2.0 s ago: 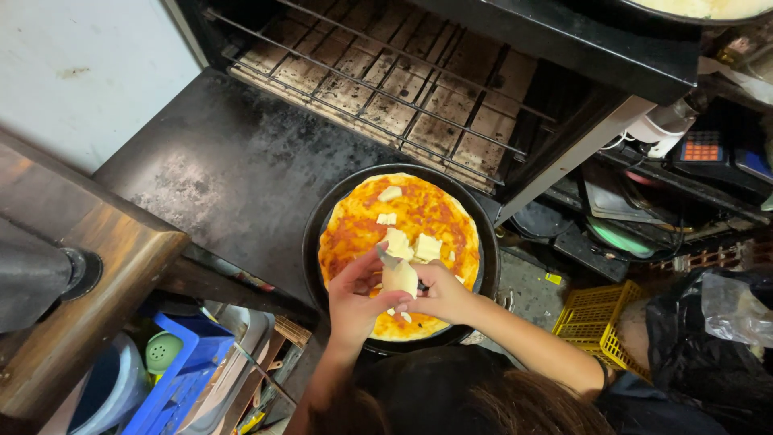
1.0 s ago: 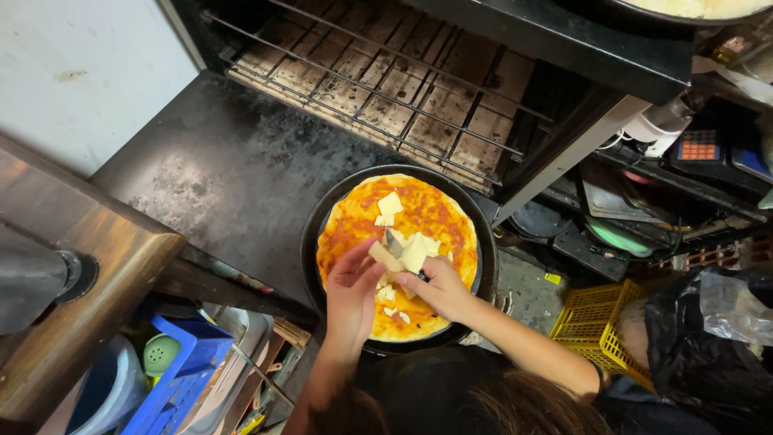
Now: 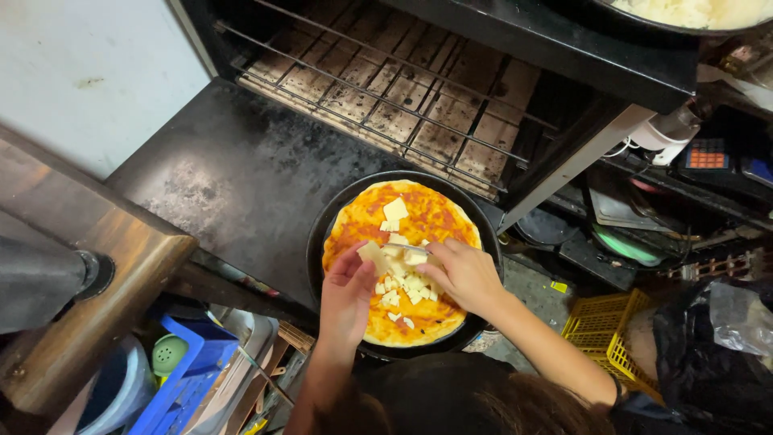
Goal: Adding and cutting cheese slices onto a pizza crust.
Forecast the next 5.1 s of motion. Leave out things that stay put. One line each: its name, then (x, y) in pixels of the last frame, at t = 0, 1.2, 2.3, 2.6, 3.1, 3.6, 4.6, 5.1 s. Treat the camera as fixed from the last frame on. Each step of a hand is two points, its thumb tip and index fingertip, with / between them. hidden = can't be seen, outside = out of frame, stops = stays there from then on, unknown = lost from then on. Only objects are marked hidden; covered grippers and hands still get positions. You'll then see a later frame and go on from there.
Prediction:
small paring knife: (413, 249) (414, 264) (398, 269) (392, 270) (400, 285) (428, 277) (420, 250) (423, 240)
pale yellow cheese slices: (372, 256) (414, 283) (409, 280) (407, 278) (404, 286) (391, 255) (414, 270) (406, 262)
left hand: (371, 263)/(364, 242) (407, 285)/(402, 272) (407, 285)/(397, 273) (389, 289)/(408, 246) (400, 300)/(401, 264) (386, 265)/(379, 247) (415, 290)/(400, 265) (399, 275)/(389, 256)
right hand: (419, 267)/(428, 253) (403, 309)/(419, 290) (400, 298)/(415, 307) (400, 298)/(420, 320) (406, 292)/(437, 323) (416, 317)/(429, 307) (414, 271)/(422, 285) (417, 264)/(435, 277)

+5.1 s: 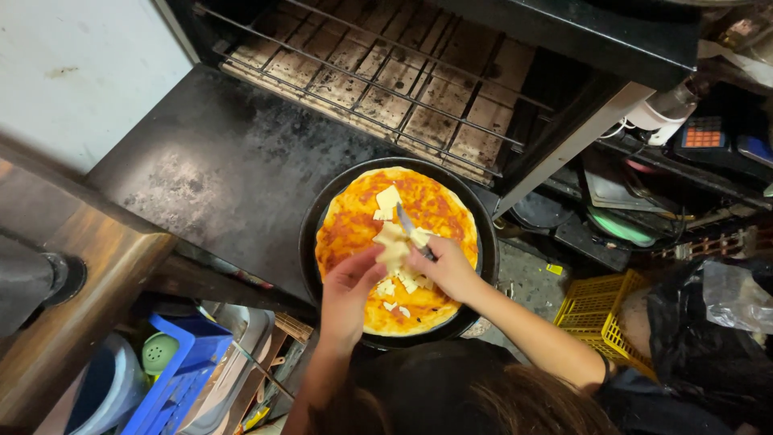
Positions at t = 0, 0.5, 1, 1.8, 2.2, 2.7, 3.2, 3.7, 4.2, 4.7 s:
small paring knife: (411, 230) (394, 252) (409, 234) (409, 237) (405, 250) (402, 242) (404, 234) (396, 244) (403, 237) (433, 236)
pale yellow cheese slices: (394, 253) (407, 257) (401, 254) (395, 252) (407, 256) (400, 254) (410, 251) (411, 250) (398, 247) (398, 247)
left hand: (388, 266)/(377, 247) (396, 271)/(387, 255) (394, 265)/(386, 251) (392, 266)/(376, 239) (399, 273)/(384, 246) (387, 259)/(383, 248) (399, 265)/(395, 251) (371, 240)/(369, 232) (378, 211)/(372, 196) (392, 202)/(387, 194)
right hand: (405, 255)/(423, 267) (394, 264)/(420, 283) (396, 267)/(422, 275) (404, 263)/(432, 280) (394, 271)/(429, 287) (408, 260)/(418, 285) (393, 265)/(416, 278) (401, 255)/(416, 279) (426, 253)/(414, 234) (426, 275)/(430, 229)

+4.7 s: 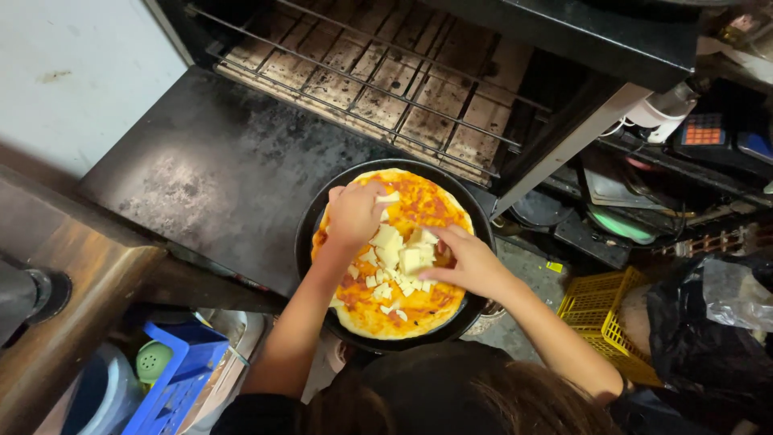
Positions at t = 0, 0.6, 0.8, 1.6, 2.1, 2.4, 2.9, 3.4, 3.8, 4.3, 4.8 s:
small paring knife: (428, 239) (438, 223) (449, 224) (379, 269) (316, 280) (480, 217) (668, 177) (413, 223) (419, 213) (410, 218) (396, 232)
pale yellow cheese slices: (389, 245) (393, 235) (391, 234) (306, 283) (197, 262) (419, 189) (640, 204) (406, 241) (400, 233) (407, 235) (394, 239)
left hand: (386, 205)/(381, 196) (385, 239)/(382, 217) (382, 235)/(382, 216) (293, 293)/(306, 268) (180, 292)/(204, 256) (428, 214)/(437, 175) (655, 241)/(631, 202) (398, 259)/(400, 251) (398, 244)/(390, 232) (404, 251)/(397, 231) (392, 252)/(381, 234)
right hand: (420, 279)/(424, 232) (431, 266)/(440, 235) (438, 259)/(445, 236) (378, 302)/(379, 292) (297, 308)/(302, 287) (476, 246)/(474, 232) (658, 224)/(658, 197) (413, 250)/(407, 215) (428, 231)/(420, 235) (411, 249)/(405, 248) (401, 247)/(417, 263)

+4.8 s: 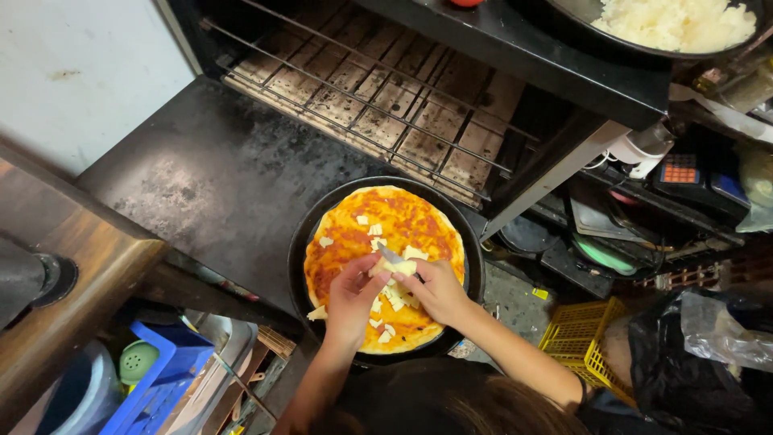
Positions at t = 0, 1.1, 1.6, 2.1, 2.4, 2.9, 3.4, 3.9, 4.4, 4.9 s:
small paring knife: (394, 257) (387, 255) (384, 253) (395, 243) (384, 251) (378, 256) (386, 245) (396, 246) (378, 254) (385, 259)
pale yellow cheese slices: (394, 268) (381, 267) (392, 270) (394, 269) (400, 267) (396, 267) (393, 265) (371, 266) (392, 270) (396, 270)
left hand: (388, 276)/(378, 258) (379, 281)/(367, 264) (387, 287)/(375, 269) (388, 282)/(374, 262) (391, 281)/(377, 265) (380, 275)/(367, 258) (388, 278)/(379, 260) (367, 276)/(357, 259) (385, 287)/(376, 270) (361, 275)/(364, 259)
right hand: (397, 273)/(412, 289) (393, 275)/(410, 296) (384, 282)/(407, 296) (379, 292)/(408, 279) (384, 280)/(410, 292) (383, 278)/(404, 288) (382, 278)/(405, 294) (398, 265)/(413, 298) (384, 282)/(405, 301) (390, 277)/(405, 286)

